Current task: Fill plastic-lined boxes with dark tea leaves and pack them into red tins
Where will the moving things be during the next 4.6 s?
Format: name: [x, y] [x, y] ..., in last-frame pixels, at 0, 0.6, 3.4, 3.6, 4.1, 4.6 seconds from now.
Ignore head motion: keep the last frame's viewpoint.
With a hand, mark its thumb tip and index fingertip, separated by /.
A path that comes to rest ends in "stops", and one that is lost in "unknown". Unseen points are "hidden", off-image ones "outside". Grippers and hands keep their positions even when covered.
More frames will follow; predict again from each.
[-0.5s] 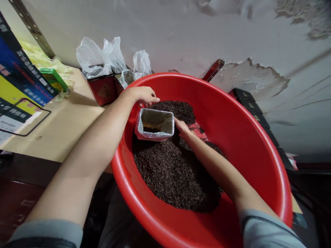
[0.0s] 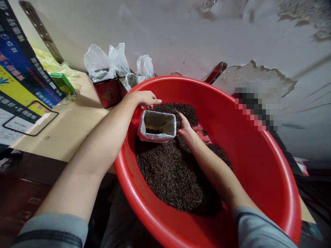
plastic-lined red tin: [157, 127] [158, 127] [137, 77] [157, 97] [162, 127] [160, 127]
left hand: [161, 103]/[157, 104] [159, 106]/[160, 109] [121, 62]/[107, 67] [142, 88]/[132, 93] [160, 119]/[158, 118] [173, 104]/[166, 105]
right hand: [174, 112]/[172, 114] [165, 94]/[163, 99] [153, 146]/[150, 143] [164, 145]/[163, 143] [198, 136]/[195, 132] [206, 129]/[207, 128]

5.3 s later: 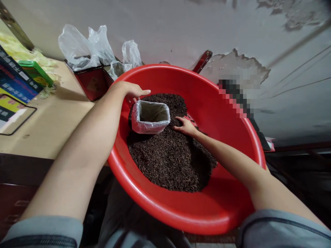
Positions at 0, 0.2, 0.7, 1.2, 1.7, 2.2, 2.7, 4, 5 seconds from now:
left hand: [152, 93]/[144, 97] [151, 93]/[144, 97] [155, 106]/[153, 105] [149, 103]/[150, 103] [151, 105]/[151, 105] [152, 104]/[153, 104] [157, 105]/[155, 103] [156, 105]/[154, 102] [156, 103]/[150, 105]
right hand: [172, 127]/[173, 118] [175, 126]/[174, 119] [170, 99]/[173, 90] [154, 93]/[155, 84] [157, 98]/[156, 89] [156, 97]/[154, 87] [166, 134]/[171, 117] [172, 126]/[169, 118] [169, 104]/[165, 94]

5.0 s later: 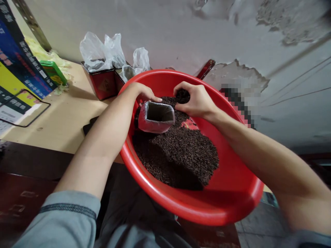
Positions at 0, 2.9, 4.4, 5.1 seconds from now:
right hand: [175, 105]/[172, 96] [150, 122]/[149, 121] [187, 105]/[180, 115] [159, 135]/[158, 125]

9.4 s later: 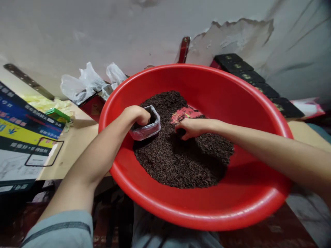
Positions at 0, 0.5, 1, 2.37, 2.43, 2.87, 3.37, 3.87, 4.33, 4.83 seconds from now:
left hand: [140, 128]/[144, 131] [132, 93]/[133, 101] [148, 122]/[155, 124] unknown
right hand: [183, 138]/[176, 134] [141, 117]/[133, 111] [187, 134]/[183, 132] unknown

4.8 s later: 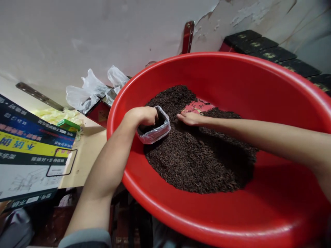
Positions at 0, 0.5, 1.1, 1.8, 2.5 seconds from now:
left hand: [151, 126]/[156, 125] [150, 126]/[156, 123] [142, 73]/[142, 92] [151, 98]/[153, 107] [153, 123]/[159, 123]
right hand: [176, 115]/[180, 120] [172, 133]/[175, 132] [162, 103]/[165, 106] [167, 100]/[175, 108] [179, 129]/[181, 131]

